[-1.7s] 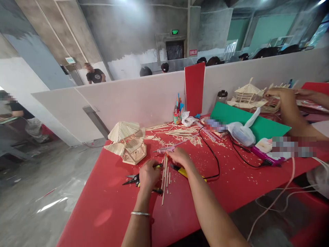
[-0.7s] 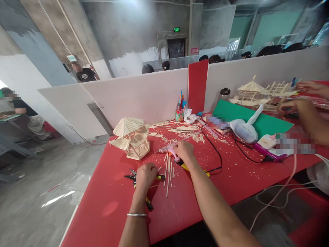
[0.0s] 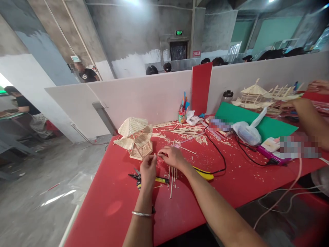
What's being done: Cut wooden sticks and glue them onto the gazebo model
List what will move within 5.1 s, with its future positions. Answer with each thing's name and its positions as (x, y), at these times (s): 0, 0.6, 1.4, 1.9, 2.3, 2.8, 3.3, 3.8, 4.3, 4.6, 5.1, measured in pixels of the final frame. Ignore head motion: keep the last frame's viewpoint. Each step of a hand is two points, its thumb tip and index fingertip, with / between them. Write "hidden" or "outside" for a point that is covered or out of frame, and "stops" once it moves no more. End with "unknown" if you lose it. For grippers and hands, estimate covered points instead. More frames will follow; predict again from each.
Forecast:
short wooden stick: (156, 156) (152, 155) (157, 156) (157, 157) (156, 156) (157, 155) (156, 153) (153, 153) (160, 162) (162, 160) (162, 160)
bunch of long wooden sticks: (172, 177) (172, 177) (172, 177) (172, 177) (172, 177) (172, 177) (172, 177) (172, 177) (172, 177) (172, 177) (173, 158)
left hand: (157, 155)/(156, 159) (153, 155)/(149, 155) (161, 157)/(160, 158) (161, 156)/(160, 158) (160, 156)/(160, 158) (159, 157)/(159, 157) (159, 157)/(159, 158) (156, 155)/(157, 158) (159, 163)/(160, 165) (172, 169)/(168, 172) (172, 162)/(172, 164)
right hand: (159, 155)/(157, 156) (155, 153)/(154, 153) (156, 153)/(155, 151) (155, 152)/(155, 154) (156, 150)/(155, 154) (155, 151)/(154, 153) (158, 147)/(155, 145) (174, 164)/(173, 165) (179, 160)/(180, 155) (180, 158)/(181, 156) (188, 151)/(188, 151)

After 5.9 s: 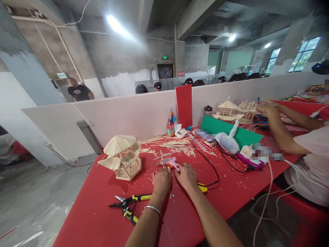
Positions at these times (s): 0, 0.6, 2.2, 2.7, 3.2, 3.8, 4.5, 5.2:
yellow and black snips: (125, 204) (125, 204) (125, 204) (125, 204) (125, 204) (125, 204) (125, 204) (130, 210)
short wooden stick: hidden hidden hidden (149, 165) (146, 174) (146, 174) (137, 175) (127, 173)
left hand: (168, 171)/(168, 174) (148, 173)/(149, 180) (138, 175)/(139, 175) (140, 172)/(142, 172) (147, 175)/(147, 175) (149, 175)/(149, 178) (139, 175)/(138, 176) (128, 172)/(128, 173)
right hand: (177, 170)/(178, 168) (176, 167)/(176, 166) (148, 153)/(149, 150) (146, 162)/(148, 163) (146, 170)/(146, 172) (146, 171)/(146, 175) (142, 179)/(141, 180) (135, 198)/(138, 197)

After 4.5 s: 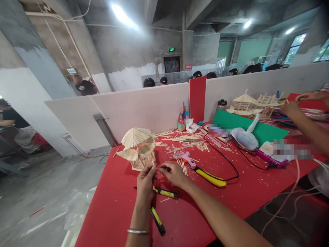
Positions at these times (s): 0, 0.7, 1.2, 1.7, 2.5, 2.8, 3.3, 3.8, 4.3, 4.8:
yellow and black snips: (153, 191) (150, 197) (149, 196) (149, 199) (160, 191) (172, 167) (165, 168) (163, 175) stops
short wooden stick: (155, 166) (145, 163) (142, 159) (146, 166) (145, 166) (145, 164) (148, 164) (149, 165) stops
left hand: (157, 166)/(155, 167) (147, 162)/(146, 163) (146, 159)/(144, 163) (150, 165)/(149, 168) (148, 167)/(148, 168) (148, 167)/(149, 168) (153, 167)/(152, 168) (152, 168)/(152, 170) (153, 167)/(152, 168) (148, 166)/(149, 168)
right hand: (159, 169)/(157, 170) (153, 187)/(155, 187) (153, 187)/(157, 187) (156, 224)/(149, 199) (170, 203)/(168, 189) (179, 174)/(171, 169) (174, 172)/(166, 176) (171, 193)/(165, 185) (166, 192)/(164, 184) (166, 192)/(164, 185)

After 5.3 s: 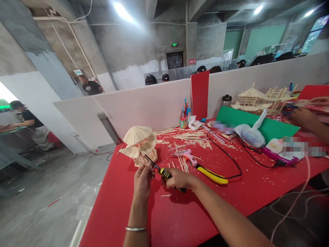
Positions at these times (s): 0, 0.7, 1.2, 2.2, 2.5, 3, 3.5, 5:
yellow and black snips: (162, 172) (162, 171) (164, 165) (164, 166) (163, 166) (163, 168) (162, 168) (161, 170)
short wooden stick: (149, 162) (149, 158) (141, 155) (140, 155) (140, 155) (148, 159) (151, 161) (148, 158)
left hand: (152, 163)/(150, 167) (152, 162)/(151, 166) (146, 156)/(145, 158) (145, 152)/(143, 157) (146, 153)/(144, 157) (152, 158)/(150, 161) (153, 158)/(151, 162) (153, 157)/(152, 165)

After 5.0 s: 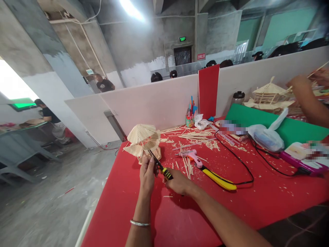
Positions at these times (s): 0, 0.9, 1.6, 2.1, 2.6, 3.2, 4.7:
yellow and black snips: (164, 170) (163, 173) (162, 173) (162, 176) (165, 171) (163, 172) (167, 178)
short wooden stick: (150, 157) (149, 156) (149, 155) (150, 156) (151, 159) (147, 157) (142, 156)
left hand: (155, 157)/(154, 165) (154, 159)/(154, 168) (153, 159)/(153, 169) (153, 160)/(154, 169) (154, 158)/(155, 170) (151, 160)/(150, 170) (145, 159)/(147, 164)
right hand: (168, 186)/(162, 181) (165, 186)/(160, 182) (165, 188)/(161, 181) (161, 186)/(161, 184) (160, 180)/(163, 180) (165, 190)/(164, 185) (177, 186)/(175, 178)

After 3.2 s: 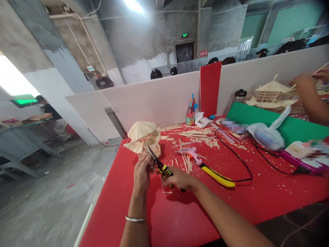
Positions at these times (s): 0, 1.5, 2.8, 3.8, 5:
yellow and black snips: (163, 168) (166, 174) (166, 188) (166, 188) (174, 177)
short wooden stick: (147, 154) (142, 152) (163, 163) (161, 160) (151, 160)
left hand: (151, 156)/(150, 166) (145, 156)/(147, 160) (164, 160)/(162, 163) (159, 157)/(159, 160) (150, 157)/(149, 161)
right hand: (164, 185)/(163, 181) (176, 182)/(174, 174) (167, 164)/(164, 164) (166, 165)/(165, 167) (175, 183)/(181, 184)

